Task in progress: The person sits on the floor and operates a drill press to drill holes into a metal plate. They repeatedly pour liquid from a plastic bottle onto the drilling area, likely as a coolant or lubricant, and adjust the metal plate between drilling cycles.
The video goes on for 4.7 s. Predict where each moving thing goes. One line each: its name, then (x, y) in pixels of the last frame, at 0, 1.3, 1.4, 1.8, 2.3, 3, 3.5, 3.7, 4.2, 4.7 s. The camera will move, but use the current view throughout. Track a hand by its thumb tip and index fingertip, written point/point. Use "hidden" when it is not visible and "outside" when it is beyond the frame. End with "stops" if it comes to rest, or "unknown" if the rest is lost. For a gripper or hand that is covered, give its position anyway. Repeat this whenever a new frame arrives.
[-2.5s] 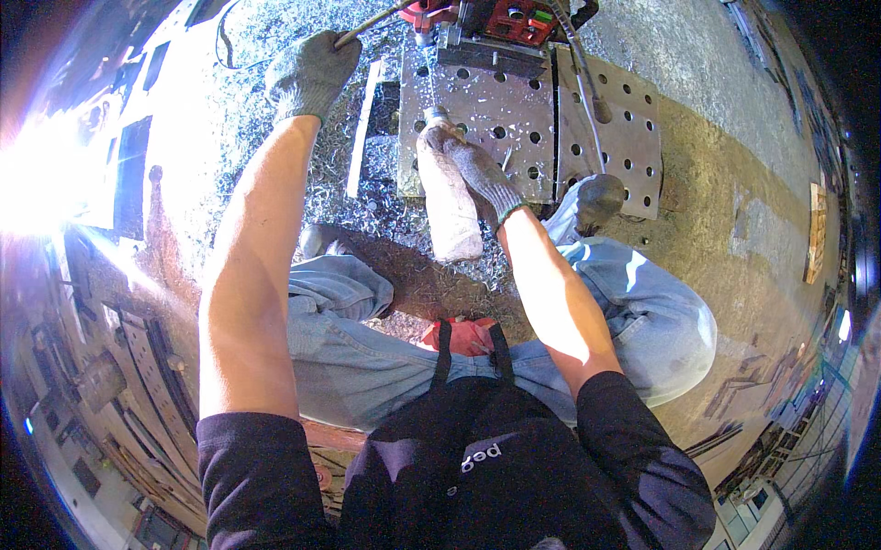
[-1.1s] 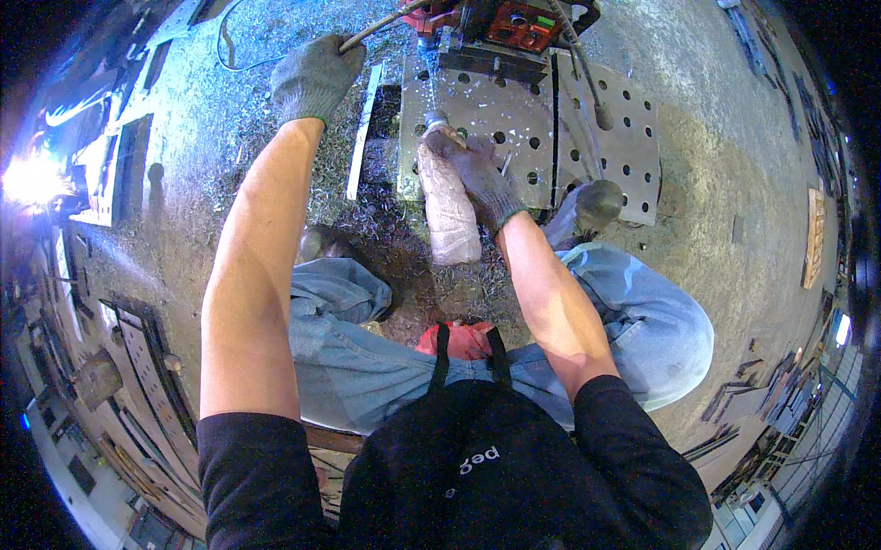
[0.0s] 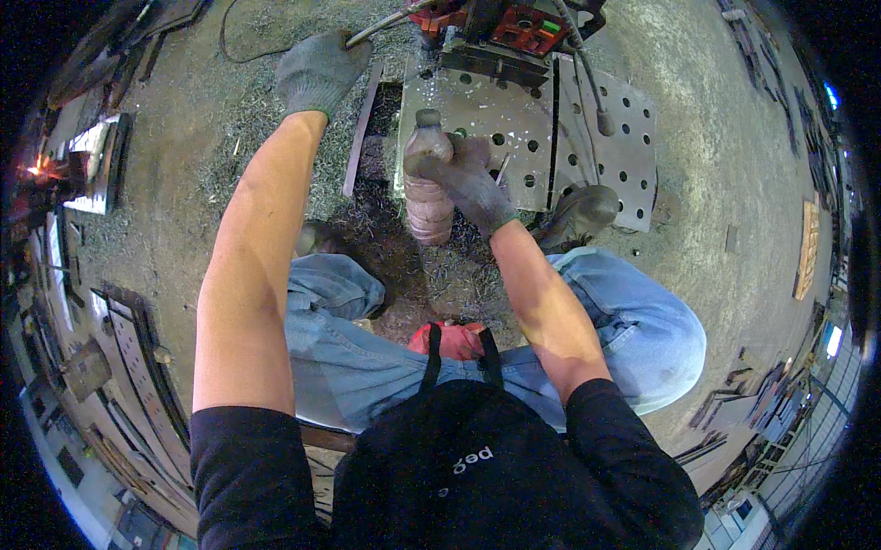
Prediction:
plastic bottle: (428, 181) (469, 164) (480, 152) (754, 145) hidden hidden hidden hidden hidden hidden
three-spoke drill feed handle: (390, 21) (443, 2) outside outside outside outside outside outside outside (640, 42)
flat metal strip: (362, 126) (362, 126) (362, 126) (362, 126) (362, 126) (362, 126) (362, 126) (364, 122) (368, 116) (350, 111)
left hand: (365, 46)/(345, 45) (371, 24)/(357, 48) (321, 33)/(332, 59) unknown
right hand: (409, 163)/(423, 146) (470, 129)/(475, 120) (478, 118)/(485, 104) (803, 138)/(790, 121) (659, 306)/(647, 305) (671, 335)/(665, 332) (671, 94)/(689, 78) (666, 92)/(688, 80) (668, 87)/(686, 86) (664, 83)/(684, 81)

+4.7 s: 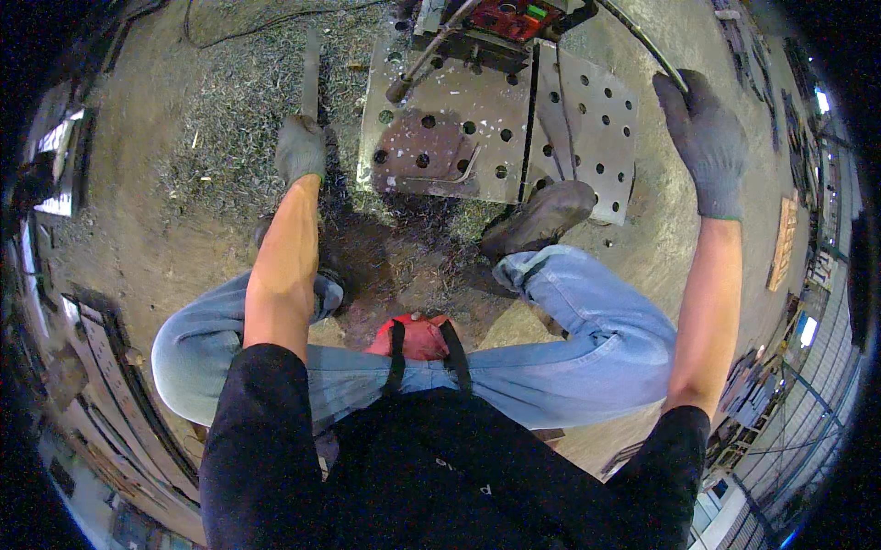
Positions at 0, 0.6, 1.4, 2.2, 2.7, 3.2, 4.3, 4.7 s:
three-spoke drill feed handle: (636, 33) outside outside (640, 36) outside (638, 32) (643, 16) (647, 23)
flat metal strip: (310, 96) (382, 87) (360, 98) (309, 135) (342, 144) (339, 151) stops
L-shaped hex key: (463, 176) (463, 176) (463, 176) (463, 176) (463, 176) (452, 172) (352, 169) hidden
left hand: (312, 119)/(301, 129) (370, 122)/(363, 121) (355, 119)/(345, 119) (323, 167)/(317, 174) (347, 176)/(341, 175) (435, 188)/(434, 170) (356, 185)/(362, 159) (358, 171)/(368, 153)
right hand: (659, 79)/(679, 78) (658, 80)/(676, 82) (662, 86)/(682, 82) (652, 77)/(671, 73) (668, 90)/(692, 84) (650, 77)/(674, 73) (668, 91)/(698, 87) (668, 92)/(696, 84)

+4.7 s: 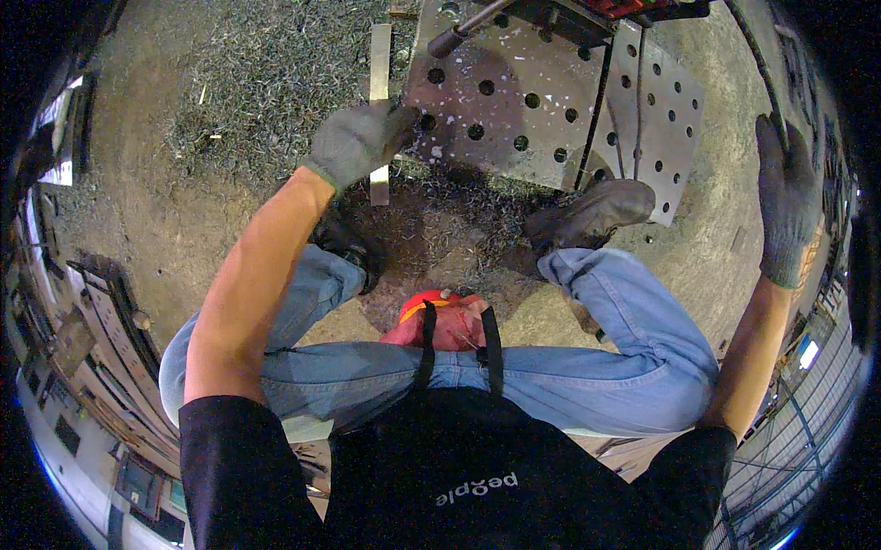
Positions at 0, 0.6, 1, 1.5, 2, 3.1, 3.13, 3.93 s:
three-spoke drill feed handle: (752, 44) (736, 22) (737, 30) (751, 60) (749, 82) (737, 59) (737, 59) (745, 74)
L-shaped hex key: hidden hidden hidden hidden (425, 77) (422, 73) (422, 73) (451, 76)
left hand: (399, 135)/(412, 114) (392, 128)/(393, 114) (400, 138)/(398, 121) (401, 127)/(402, 116) (423, 94)/(404, 84) (417, 87)/(396, 78) (420, 86)/(399, 77) (429, 83)/(419, 74)
right hand: (763, 125)/(785, 122) (758, 118)/(777, 109) (758, 112)/(775, 111) (759, 111)/(771, 109) (749, 112)/(768, 108) stops

